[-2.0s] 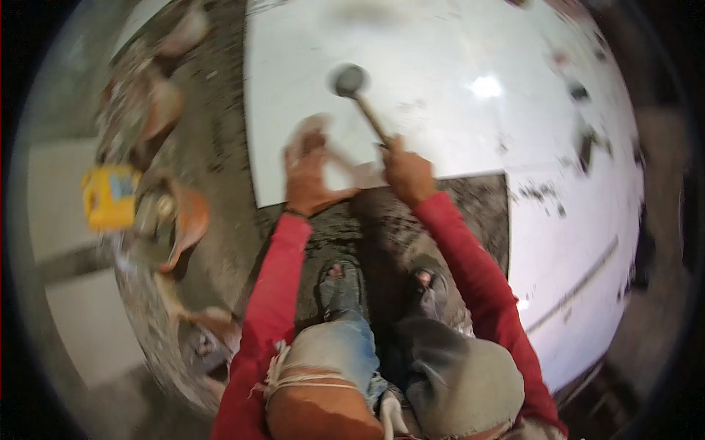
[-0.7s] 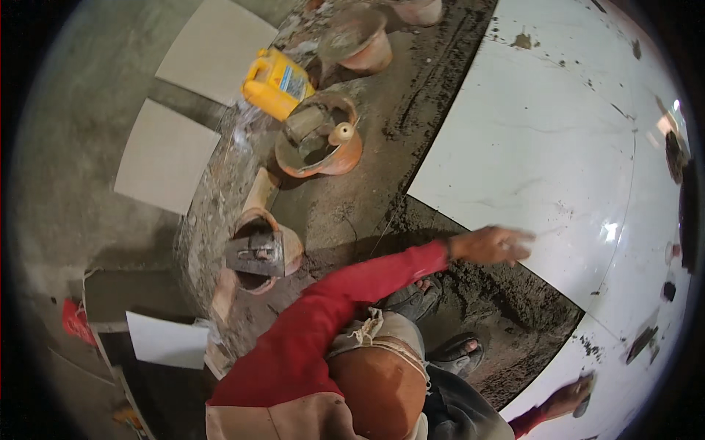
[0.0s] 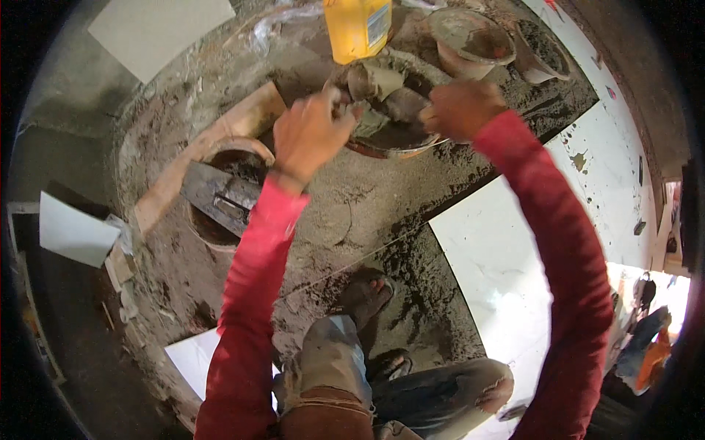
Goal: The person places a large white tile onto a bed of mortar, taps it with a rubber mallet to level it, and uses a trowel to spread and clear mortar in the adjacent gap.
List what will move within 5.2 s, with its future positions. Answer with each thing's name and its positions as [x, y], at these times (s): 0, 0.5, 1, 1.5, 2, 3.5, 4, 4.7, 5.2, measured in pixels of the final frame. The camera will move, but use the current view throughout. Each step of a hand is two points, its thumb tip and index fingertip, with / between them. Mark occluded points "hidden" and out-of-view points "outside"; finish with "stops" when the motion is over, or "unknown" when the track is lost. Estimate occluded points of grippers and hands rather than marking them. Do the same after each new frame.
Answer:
pointed trowel with wooden handle: [416, 108] [469, 106] [449, 112] [508, 82] [439, 155] [481, 366] [492, 391] [451, 360] [436, 271]
mortar-covered plastic scoop cup: [373, 81] [383, 83] [465, 27] [462, 28] hidden hidden hidden hidden hidden
left hand: [360, 111]/[339, 102] [372, 70]/[360, 68] [455, 18]/[435, 11] [449, 136]/[439, 106] [324, 47]/[311, 43] [421, 432]/[452, 397] [390, 439]/[424, 404] [396, 437]/[429, 414] outside
right hand: [430, 120]/[444, 110] [505, 138]/[505, 130] [492, 151]/[478, 158] [558, 145]/[530, 140] [461, 212]/[463, 191] [471, 397]/[483, 384] [473, 418]/[480, 413] [434, 398]/[447, 391] [437, 298]/[447, 293]

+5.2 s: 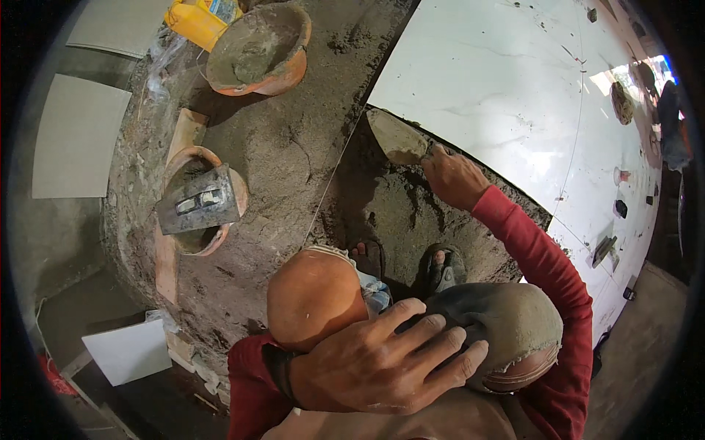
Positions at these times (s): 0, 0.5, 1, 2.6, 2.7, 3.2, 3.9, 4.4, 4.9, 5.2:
pointed trowel with wooden handle: [403, 141] [469, 176] [411, 157] [518, 255] [527, 240] [500, 235] [526, 250] [517, 239] [454, 199] [417, 185]
left hand: [446, 369]/[471, 338] [450, 375]/[475, 341] [449, 377]/[475, 345] [444, 386]/[461, 348] [447, 388]/[462, 352] [458, 374]/[478, 334] [436, 396]/[456, 361] [443, 398]/[463, 363] [448, 397]/[471, 368] [446, 410]/[473, 372]
right hand: [426, 165]/[436, 157] [493, 203]/[494, 193] [435, 197]/[445, 190] [514, 281]/[517, 287] [514, 270]/[515, 277] [492, 268]/[500, 270] [513, 273]/[518, 279] [510, 269]/[509, 274] [449, 231]/[454, 235] [419, 221]/[427, 222]

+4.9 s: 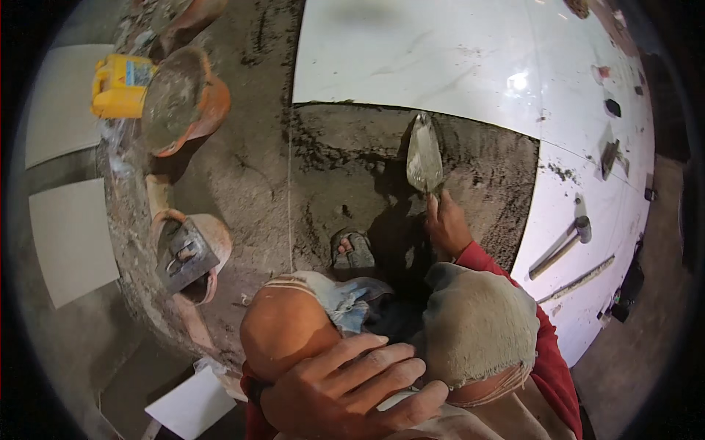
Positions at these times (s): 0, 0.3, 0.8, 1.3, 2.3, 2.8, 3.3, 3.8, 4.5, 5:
pointed trowel with wooden handle: [424, 159] [378, 161] [400, 131] [386, 167] [506, 183] [518, 177] [517, 169] [523, 177] [505, 183] [520, 175]
left hand: [436, 398]/[447, 371] [440, 410]/[453, 374] [434, 386]/[445, 369] [434, 390]/[455, 370] [424, 389]/[438, 345] [418, 389]/[438, 347] [415, 405]/[440, 373] [410, 402]/[431, 371] [408, 410]/[432, 378] [417, 400]/[433, 365]
right hand: [431, 196]/[439, 196] [394, 197]/[403, 194] [433, 172]/[442, 159] [420, 167]/[429, 157] [517, 224]/[521, 225] [512, 211]/[517, 215] [517, 209]/[522, 214] [518, 203]/[523, 209] [499, 215]/[497, 217] [512, 197]/[510, 204]

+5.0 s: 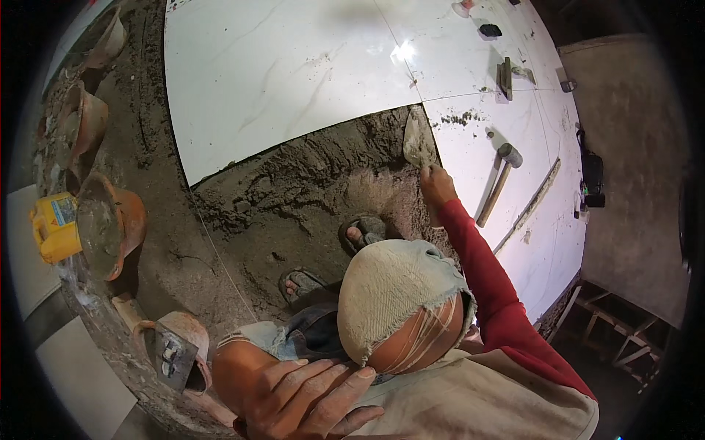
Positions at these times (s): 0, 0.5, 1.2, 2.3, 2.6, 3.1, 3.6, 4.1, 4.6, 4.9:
pointed trowel with wooden handle: [419, 142] [390, 149] [414, 145] [411, 148] [377, 154] [263, 193] [347, 142] [263, 175] [423, 148] [421, 147]
left hand: [376, 400]/[362, 369] [382, 407]/[362, 375] [375, 403]/[358, 374] [386, 411]/[367, 380] [398, 407]/[379, 381] [400, 409]/[390, 388] [395, 412]/[384, 384] [398, 402]/[381, 374] [400, 395]/[384, 360] [310, 398]/[275, 379]
right hand: [420, 166]/[424, 172] [401, 178]/[405, 181] [420, 172]/[429, 175] [422, 173]/[424, 181] [385, 183]/[388, 186] [300, 209]/[308, 201] [375, 148]/[382, 144] [299, 168]/[300, 159] [444, 173]/[454, 174] [441, 200]/[446, 189]

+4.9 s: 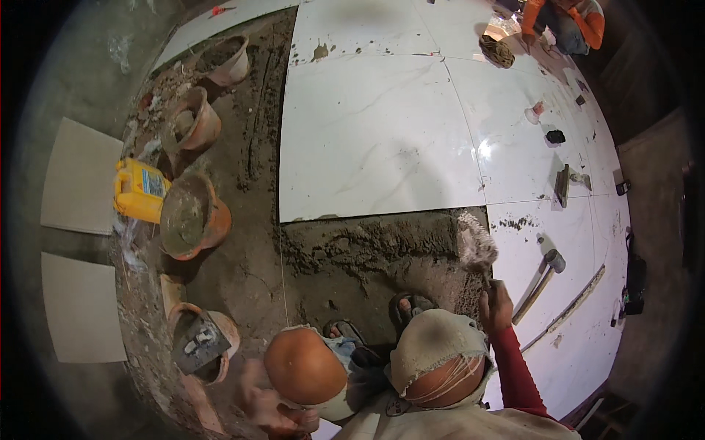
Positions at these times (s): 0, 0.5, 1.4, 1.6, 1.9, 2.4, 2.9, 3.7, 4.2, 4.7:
pointed trowel with wooden handle: [476, 244] [473, 288] [507, 287] [518, 267] [515, 249] [497, 256] [524, 229] [518, 224] stops
rectangular steel notched trowel: [199, 342] [199, 342] [199, 342] [199, 342] [199, 342] [199, 342] [199, 342] [191, 357] [156, 271] [173, 228]
left hand: [327, 400]/[309, 375] [254, 392]/[253, 388] [595, 296]/[606, 265] [584, 294]/[597, 260] [575, 289]/[590, 255] [339, 294]/[315, 251] [334, 419]/[302, 392] [191, 347]/[204, 351] [160, 259]/[161, 267] [146, 284]/[141, 277]
right hand: [482, 292]/[488, 283] [471, 322]/[480, 312] [503, 323]/[502, 316] [508, 299]/[508, 292] [507, 286]/[506, 280] [497, 291]/[500, 284] [514, 253]/[519, 253] [449, 179]/[451, 185] [484, 210]/[484, 220] [487, 199]/[480, 206]

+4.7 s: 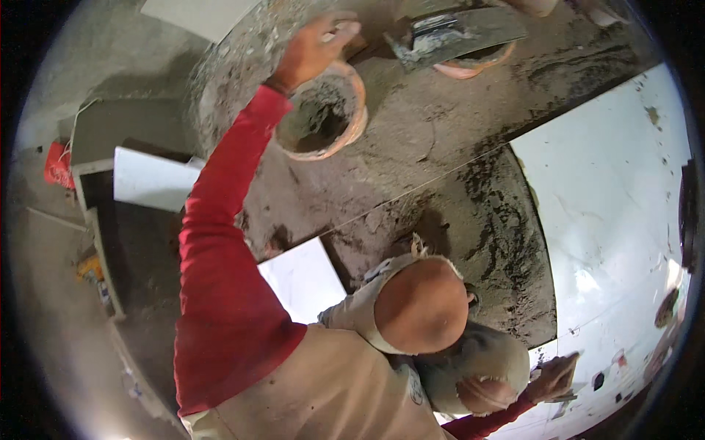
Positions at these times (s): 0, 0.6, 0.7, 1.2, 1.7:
left hand: [361, 30]/[359, 17] [347, 427]/[330, 355] [336, 431]/[315, 363] [200, 324]/[180, 268] [184, 214]/[189, 173]
right hand: [571, 363]/[565, 355] [474, 398]/[465, 413] [457, 397]/[454, 410] [411, 355]/[415, 362] [286, 142]/[302, 128]

